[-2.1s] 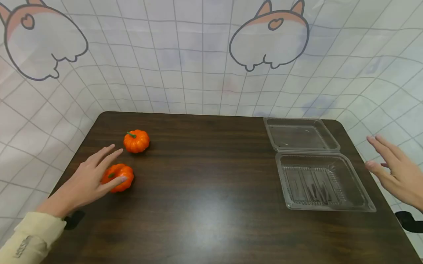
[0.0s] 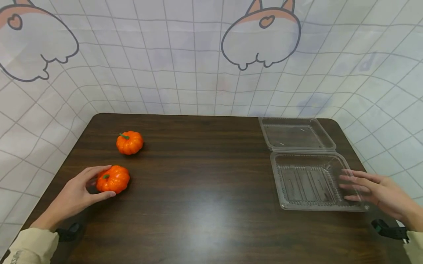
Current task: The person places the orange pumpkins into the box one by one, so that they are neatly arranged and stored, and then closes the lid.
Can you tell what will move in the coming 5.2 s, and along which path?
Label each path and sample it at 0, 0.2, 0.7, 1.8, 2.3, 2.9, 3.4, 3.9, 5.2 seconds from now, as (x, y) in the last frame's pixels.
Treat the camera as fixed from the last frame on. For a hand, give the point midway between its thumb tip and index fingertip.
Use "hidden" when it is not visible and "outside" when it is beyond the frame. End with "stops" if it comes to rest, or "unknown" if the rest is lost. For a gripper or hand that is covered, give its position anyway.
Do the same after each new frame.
small orange pumpkin: (113, 179) (114, 179) (119, 174) (140, 159) (150, 156) (160, 155) (173, 154) (184, 154) (217, 164)
clear plastic clamshell box: (307, 166) (307, 166) (302, 165) (289, 165) (279, 165) (261, 165) (246, 166) (236, 166) (229, 169)
left hand: (117, 177) (118, 178) (124, 173) (142, 159) (152, 155) (162, 154) (173, 153) (184, 154) (218, 164)
right hand: (342, 173) (340, 174) (336, 176) (320, 172) (310, 172) (293, 170) (279, 170) (269, 170) (262, 171)

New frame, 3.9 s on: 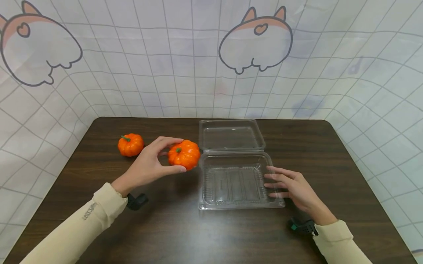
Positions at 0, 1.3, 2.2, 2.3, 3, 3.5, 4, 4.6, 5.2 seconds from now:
small orange pumpkin: (184, 155) (215, 163) (234, 167) (236, 168) (243, 175) (244, 181) stops
clear plastic clamshell box: (235, 166) (227, 168) stops
left hand: (185, 154) (217, 163) (237, 167) (239, 167) (246, 174) (248, 180) (246, 181) (242, 170) (223, 155)
right hand: (266, 169) (259, 170) stops

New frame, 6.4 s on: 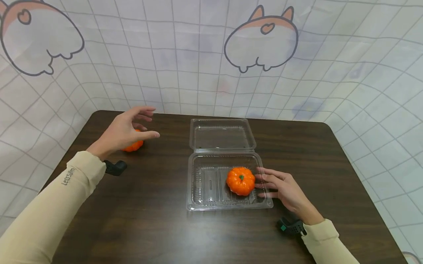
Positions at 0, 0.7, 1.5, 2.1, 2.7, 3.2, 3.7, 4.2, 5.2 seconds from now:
small orange pumpkin: (133, 144) (133, 144) (133, 144) (131, 140) (130, 139) (131, 137) (137, 138) (146, 139) (160, 143)
left hand: (160, 123) (133, 125) (129, 134) (132, 138) (130, 137) (132, 136) (137, 136) (144, 137) (158, 140)

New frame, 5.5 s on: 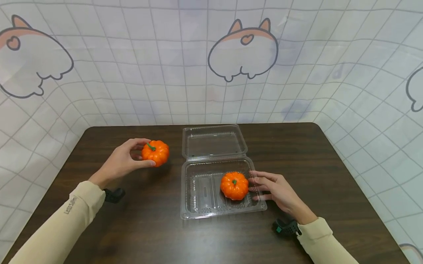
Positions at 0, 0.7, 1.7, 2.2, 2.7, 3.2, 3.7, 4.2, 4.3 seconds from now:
small orange pumpkin: (155, 153) (173, 162) (187, 167) (193, 172) (200, 178) (204, 182) (207, 186) stops
left hand: (155, 151) (172, 161) (185, 167) (193, 171) (199, 177) (204, 180) (208, 184) stops

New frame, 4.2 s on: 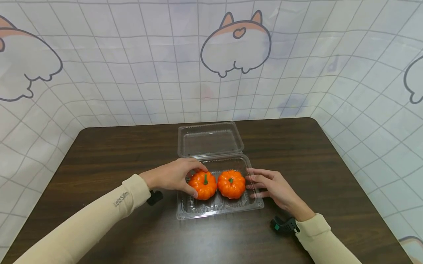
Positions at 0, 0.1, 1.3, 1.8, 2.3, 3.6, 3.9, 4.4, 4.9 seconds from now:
left hand: (203, 182) (203, 182) (188, 151) (176, 140) (175, 139) (184, 142) (183, 141) (182, 136) (182, 133)

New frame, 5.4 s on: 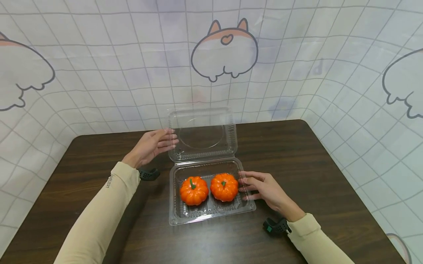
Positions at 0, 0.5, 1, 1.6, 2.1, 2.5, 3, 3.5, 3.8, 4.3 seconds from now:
clear plastic clamshell box: (207, 169) (207, 168) (206, 168) (206, 171) (207, 175) (208, 179) (208, 182) stops
left hand: (173, 131) (171, 125) (172, 123) (176, 132) (177, 137) (179, 146) (182, 156) (182, 170) (183, 178) (185, 185)

